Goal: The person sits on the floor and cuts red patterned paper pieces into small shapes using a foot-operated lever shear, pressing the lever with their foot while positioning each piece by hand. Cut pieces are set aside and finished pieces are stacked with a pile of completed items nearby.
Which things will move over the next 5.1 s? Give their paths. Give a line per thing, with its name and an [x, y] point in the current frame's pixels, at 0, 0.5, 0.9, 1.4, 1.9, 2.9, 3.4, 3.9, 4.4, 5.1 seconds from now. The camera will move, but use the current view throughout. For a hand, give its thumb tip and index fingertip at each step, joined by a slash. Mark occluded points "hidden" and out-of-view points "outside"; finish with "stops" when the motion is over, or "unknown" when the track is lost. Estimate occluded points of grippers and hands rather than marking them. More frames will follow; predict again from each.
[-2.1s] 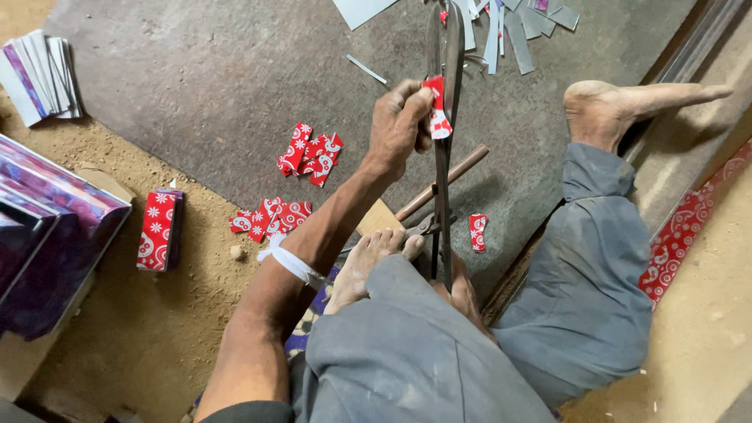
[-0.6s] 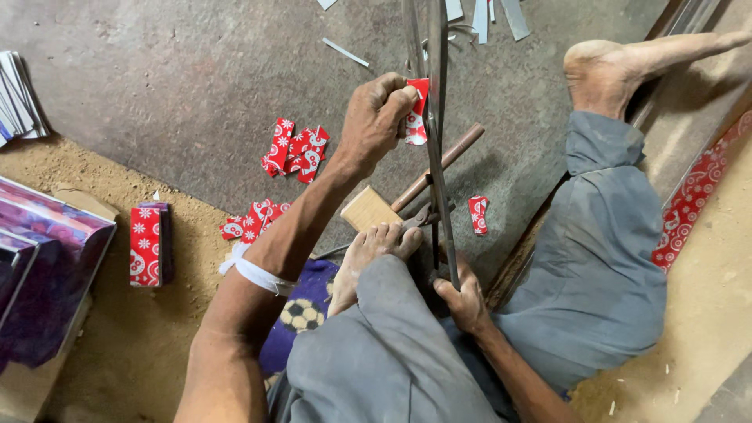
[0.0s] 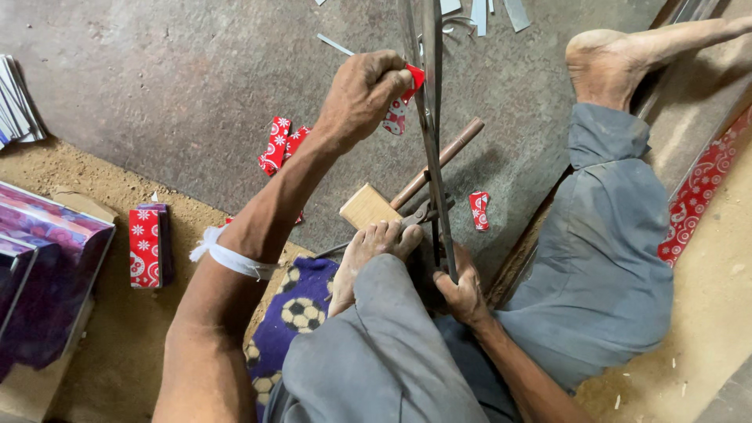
red patterned paper piece: [404, 98] [407, 81] [412, 83] [414, 73] [415, 73] [458, 266] [451, 262] [451, 286] [469, 267] [474, 208]
left hand: [405, 75]/[404, 82] [406, 71]/[404, 67] [405, 91]/[408, 91] [403, 76]/[406, 74] [405, 70]/[410, 64] [441, 268]/[435, 258] [434, 271]/[426, 263] [433, 304]/[425, 287] [457, 282]/[440, 268] [413, 260]/[413, 246]
right hand: [440, 274]/[440, 241] [439, 270]/[441, 237] [442, 276]/[444, 243] [440, 274]/[439, 241] [435, 267]/[433, 245] [451, 279]/[460, 252] [444, 267]/[436, 266] [457, 281]/[440, 288] [461, 269]/[452, 266] [473, 204]/[483, 197]

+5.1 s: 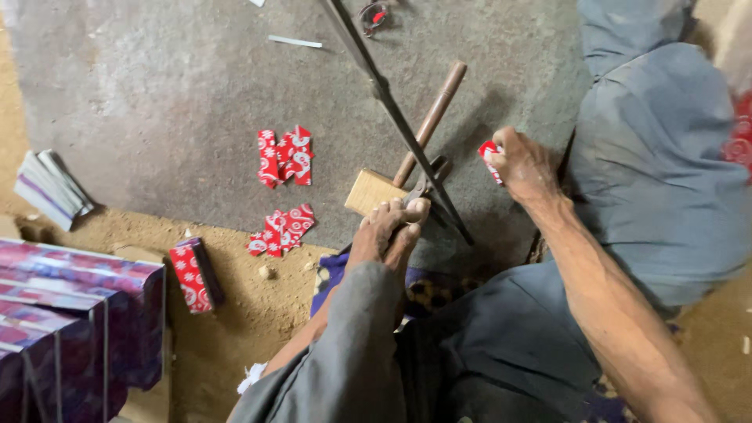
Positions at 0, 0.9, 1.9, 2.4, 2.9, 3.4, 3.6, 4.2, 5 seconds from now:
red floral paper strip: [268, 157] [268, 157] [268, 157] [268, 157] [268, 157] [268, 157] [268, 157] [265, 160] [370, 187]
left hand: [419, 231]/[418, 217] [276, 238]/[262, 228] [383, 211]/[384, 193] [330, 235]/[332, 207] [330, 224]/[328, 218] [336, 188]/[333, 160] [285, 162]/[250, 145] [270, 177]/[260, 185] [373, 206]/[382, 194]
right hand: [490, 152]/[501, 141] [453, 346]/[449, 336] [402, 233]/[399, 219] [414, 232]/[412, 220] [417, 232]/[414, 217] [410, 210]/[398, 193] [416, 219]/[409, 188] [413, 227]/[407, 198] [400, 205]/[402, 196]

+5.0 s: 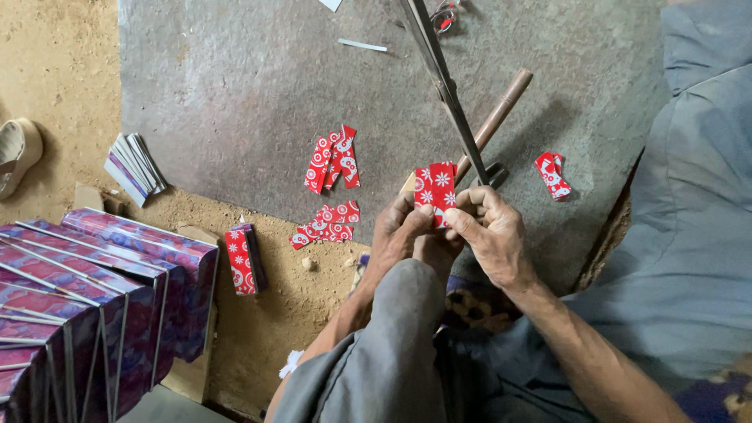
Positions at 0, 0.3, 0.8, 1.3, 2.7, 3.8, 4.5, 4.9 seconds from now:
red floral paper strip: [443, 193] [448, 189] [436, 185] [449, 212] [471, 201] [562, 18] [512, 144] [494, 148]
red floral paper strip: [423, 190] [437, 189] [435, 185] [445, 212] hidden hidden hidden hidden
left hand: [424, 209]/[434, 198] [430, 213]/[448, 201] [444, 202]/[438, 178] [436, 201]/[435, 172] [459, 204]/[462, 181] [486, 231]/[490, 210] [494, 171]/[498, 166] [487, 153]/[494, 159]
right hand: [452, 211]/[454, 202] [454, 206]/[462, 199] [454, 218]/[454, 196] [461, 252]/[461, 218] [480, 219]/[483, 199] [570, 27]/[573, 24] [526, 148]/[514, 139] [525, 168]/[516, 161]

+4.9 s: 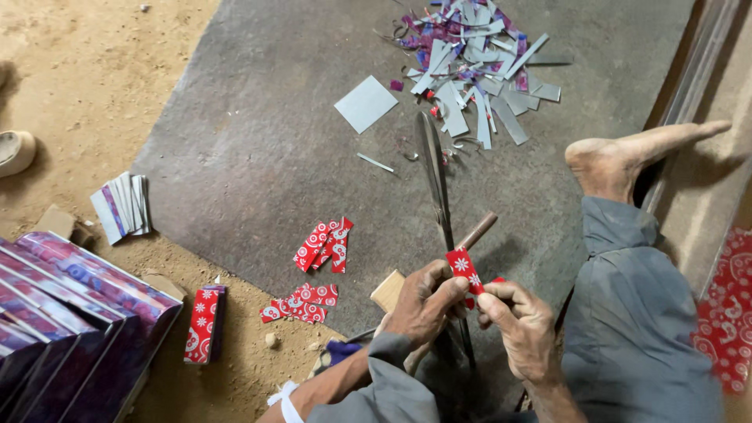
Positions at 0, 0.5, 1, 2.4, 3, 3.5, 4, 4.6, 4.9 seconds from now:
red floral paper strip: [465, 276] [407, 196] [408, 167] [414, 183] [413, 197] [407, 193] [407, 177] [412, 181] [417, 171]
left hand: [462, 281]/[465, 285] [400, 192]/[416, 190] [396, 165]/[407, 159] [405, 181]/[414, 180] [404, 197]/[411, 196] [402, 188]/[411, 192] [405, 168]/[408, 176] [405, 180]/[413, 181] [412, 169]/[418, 171]
right hand: [486, 298]/[480, 290] [477, 307]/[487, 283] [467, 359]/[470, 320] [467, 359]/[465, 334] [467, 370]/[469, 328] [465, 366]/[460, 328] [465, 364]/[460, 328] [473, 377]/[476, 344] [472, 375]/[471, 342]

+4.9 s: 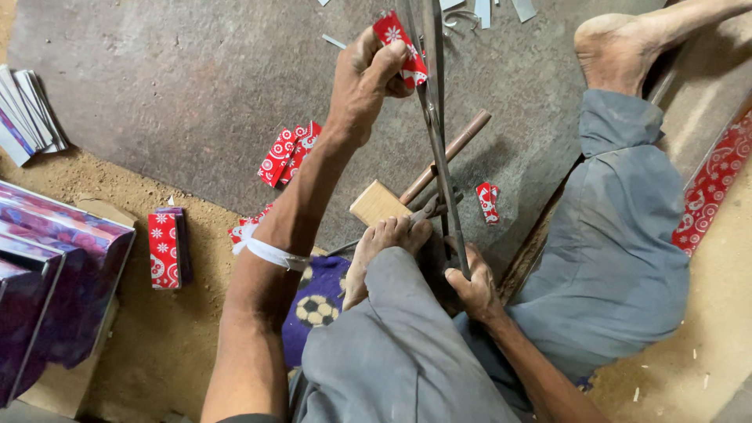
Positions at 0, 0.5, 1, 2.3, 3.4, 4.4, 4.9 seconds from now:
red floral paper strip: [401, 49] [407, 41] [409, 42] [413, 33] [421, 64] [420, 81] [423, 86]
left hand: [395, 46]/[402, 50] [397, 36]/[397, 25] [402, 59]/[392, 13] [404, 30]/[402, 36] [411, 62]/[420, 66] [409, 58]/[417, 71] [411, 71]/[418, 87]
right hand: [452, 272]/[452, 242] [450, 267]/[448, 240] [446, 264]/[444, 233] [442, 247]/[448, 226] [451, 265]/[454, 231] stops

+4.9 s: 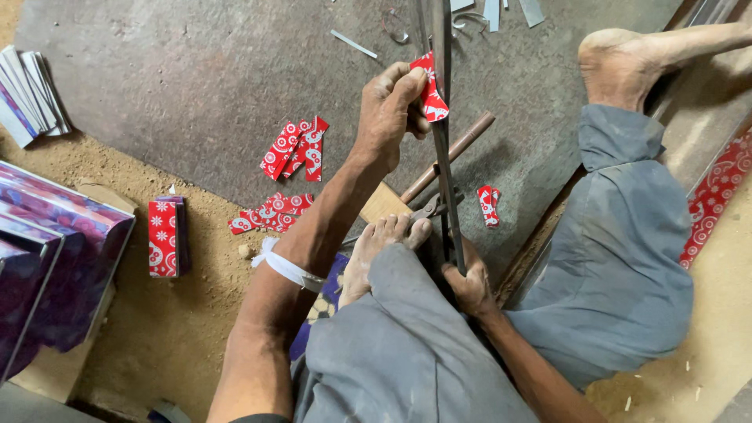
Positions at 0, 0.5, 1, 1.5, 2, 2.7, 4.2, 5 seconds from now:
large metal shears: [442, 139] [440, 138] [439, 135] [436, 131] [437, 129] [436, 132] [431, 121] [431, 121]
red floral paper strip: [429, 87] [427, 102] [421, 99] [408, 92] [420, 83] [423, 70] [450, 260] [428, 272]
left hand: [418, 71]/[424, 88] [418, 83]/[421, 101] [417, 76]/[422, 92] [416, 69]/[410, 81] [413, 88]/[424, 91] [412, 66]/[419, 63] [434, 256]/[430, 258] [427, 264]/[425, 251]
right hand: [448, 267]/[449, 234] [450, 274]/[455, 240] [448, 272]/[450, 236] [445, 267]/[448, 234] [449, 275]/[455, 237] [444, 266]/[444, 233] [443, 277]/[452, 247] [431, 269]/[430, 263]

